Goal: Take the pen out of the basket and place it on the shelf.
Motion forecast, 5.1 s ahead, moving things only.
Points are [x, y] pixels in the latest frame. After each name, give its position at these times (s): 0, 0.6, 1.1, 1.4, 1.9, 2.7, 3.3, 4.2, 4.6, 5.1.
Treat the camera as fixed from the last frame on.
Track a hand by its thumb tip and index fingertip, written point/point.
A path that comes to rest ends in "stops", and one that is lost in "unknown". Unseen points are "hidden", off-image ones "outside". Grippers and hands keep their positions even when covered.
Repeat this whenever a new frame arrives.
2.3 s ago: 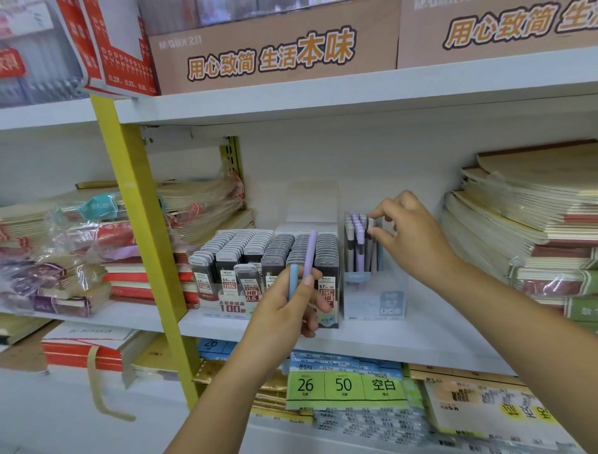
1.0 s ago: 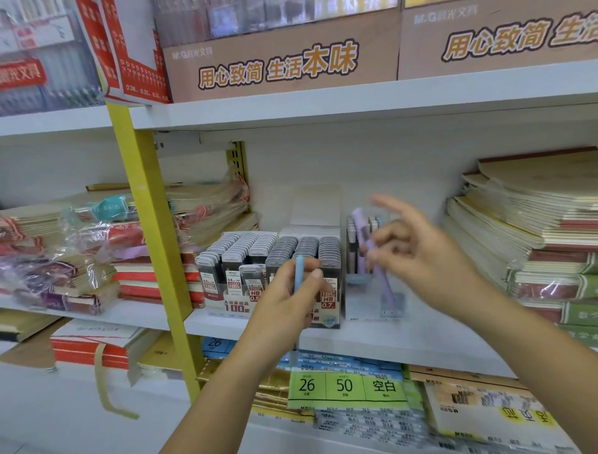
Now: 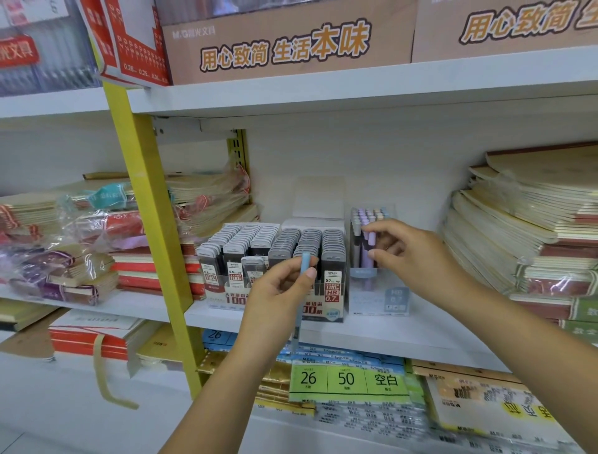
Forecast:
light blue pen: [302, 290] [362, 277] [415, 224] [394, 238] [389, 248] stops
left hand: [311, 265]/[319, 257] [327, 280]/[319, 272] [351, 285]/[347, 257] [348, 290]/[348, 266] [348, 290]/[349, 268] outside outside outside outside outside
right hand: [369, 252]/[358, 229] [383, 282]/[390, 270] [418, 210]/[418, 193] [394, 226]/[390, 214] [388, 230]/[386, 209] outside outside outside outside outside

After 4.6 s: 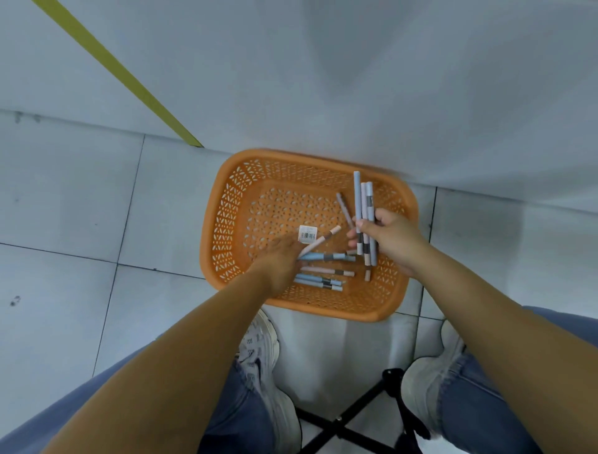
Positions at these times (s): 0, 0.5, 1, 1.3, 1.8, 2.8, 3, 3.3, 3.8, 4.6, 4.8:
light gray pen: [372, 225] [397, 211] hidden hidden hidden hidden hidden hidden hidden hidden hidden
pale pink pen: [318, 242] [315, 184] hidden hidden hidden hidden hidden hidden hidden hidden hidden
left hand: [300, 260]/[302, 243] [345, 213]/[358, 194] unknown
right hand: [359, 220]/[353, 219] [361, 186]/[349, 184] unknown

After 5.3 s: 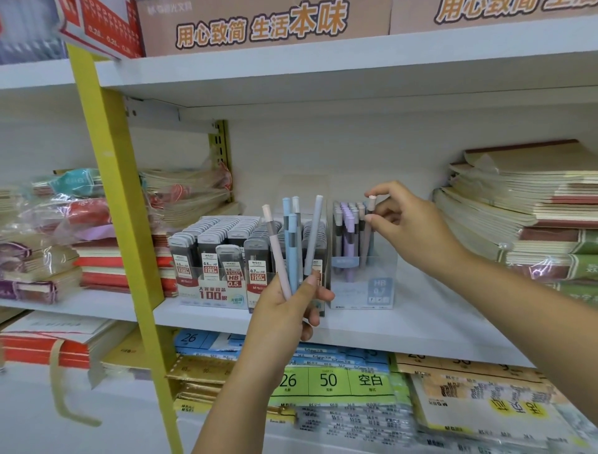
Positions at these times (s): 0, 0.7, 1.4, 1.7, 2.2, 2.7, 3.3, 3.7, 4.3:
light gray pen: [313, 238] [315, 239] [355, 251] [349, 297] [366, 257] [371, 210] [361, 242] hidden hidden
light gray pen: [298, 240] [299, 241] [322, 250] hidden hidden hidden [309, 247] [326, 249] [393, 201]
light blue pen: [288, 242] [289, 242] [312, 246] [286, 247] [302, 240] [291, 244] [303, 250] [319, 249] [299, 251]
light blue pen: [293, 256] [295, 258] [309, 266] [292, 263] [297, 247] [289, 260] [298, 266] [310, 266] [290, 263]
pale pink pen: [278, 252] [278, 253] [297, 259] [277, 257] [284, 252] [275, 254] [284, 259] [296, 259] [280, 259]
left hand: [311, 275]/[317, 273] [311, 275]/[317, 274] [329, 290]/[336, 287] [307, 284]/[312, 288] [312, 276]/[320, 276] [304, 274]/[311, 277] [313, 281]/[320, 283] [327, 290]/[339, 288] [305, 281]/[318, 282]
right hand: [365, 216]/[365, 197] [368, 218]/[370, 201] [358, 230]/[356, 213] [368, 295]/[360, 290] [378, 266]/[360, 231] [369, 212]/[368, 165] [360, 239]/[355, 216] [324, 235]/[324, 195] [402, 184]/[411, 151]

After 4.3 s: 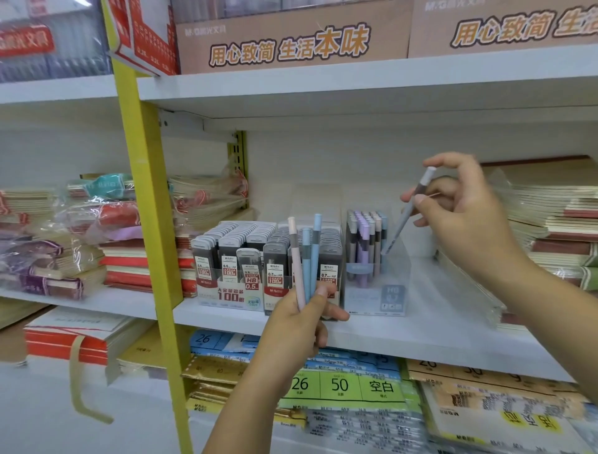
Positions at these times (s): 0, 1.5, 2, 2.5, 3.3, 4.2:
light blue pen: [315, 256] [431, 215] [395, 247] [387, 251] stops
light blue pen: [306, 268] [309, 275] [319, 278] [328, 274] [434, 222] [393, 253]
pale pink pen: [297, 263] [296, 271] [300, 272] [307, 271] [317, 277] [336, 277]
left hand: [321, 285]/[333, 287] [325, 292]/[334, 293] [326, 292]/[334, 302] [330, 291]/[346, 297] [339, 299]/[344, 309] [336, 298]/[340, 315]
right hand: [417, 195]/[427, 164] [447, 201]/[462, 179] [395, 232]/[391, 213] [391, 233]/[389, 214] [446, 203]/[452, 193] [392, 233]/[395, 220]

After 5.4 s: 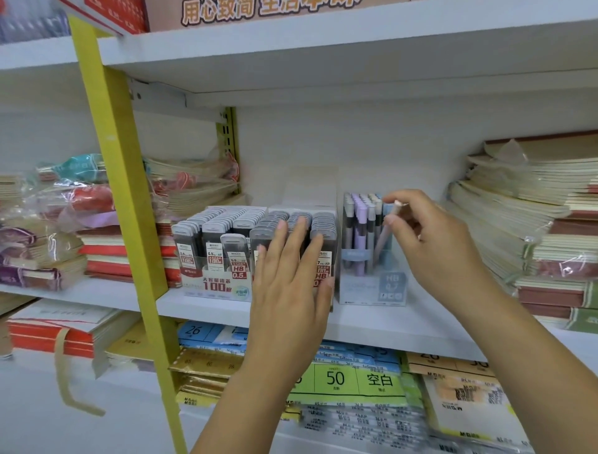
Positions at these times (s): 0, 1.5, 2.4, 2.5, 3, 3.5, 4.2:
mauve gray pen: hidden outside outside outside outside outside [352, 415]
pale pink pen: hidden outside outside outside outside outside [325, 449]
left hand: [327, 275]/[318, 232] outside outside outside outside outside outside/[343, 452]
right hand: [387, 217]/[381, 200] outside outside outside outside outside outside/[334, 441]

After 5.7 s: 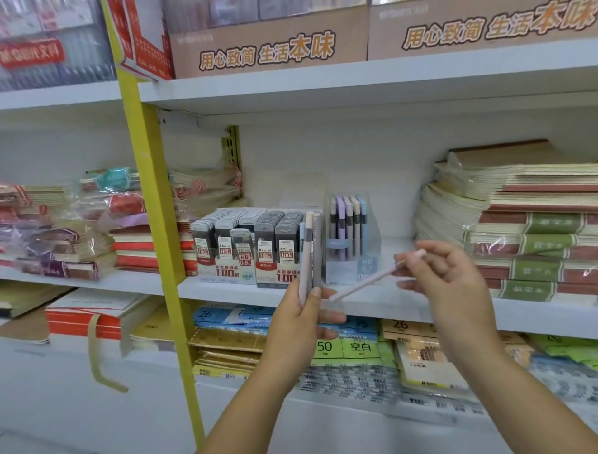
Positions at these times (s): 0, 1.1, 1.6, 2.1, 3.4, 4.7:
pale pink pen: [377, 276] [359, 229] hidden hidden hidden hidden
mauve gray pen: hidden hidden [331, 240] [338, 258] [331, 211] hidden
pale pink pen: [306, 257] [297, 234] [323, 242] [280, 239] [276, 236] [368, 209]
light blue pen: [302, 260] [291, 238] [315, 244] [275, 241] hidden [316, 266]
left hand: [314, 286]/[325, 287] [300, 261]/[312, 266] [322, 270]/[332, 267] [290, 267]/[295, 262] [283, 260]/[295, 259] [314, 275]/[321, 283]
right hand: [409, 255]/[415, 244] [356, 208]/[362, 203] [341, 222]/[346, 194] [345, 259]/[347, 250] [330, 203]/[326, 181] [390, 194]/[395, 187]

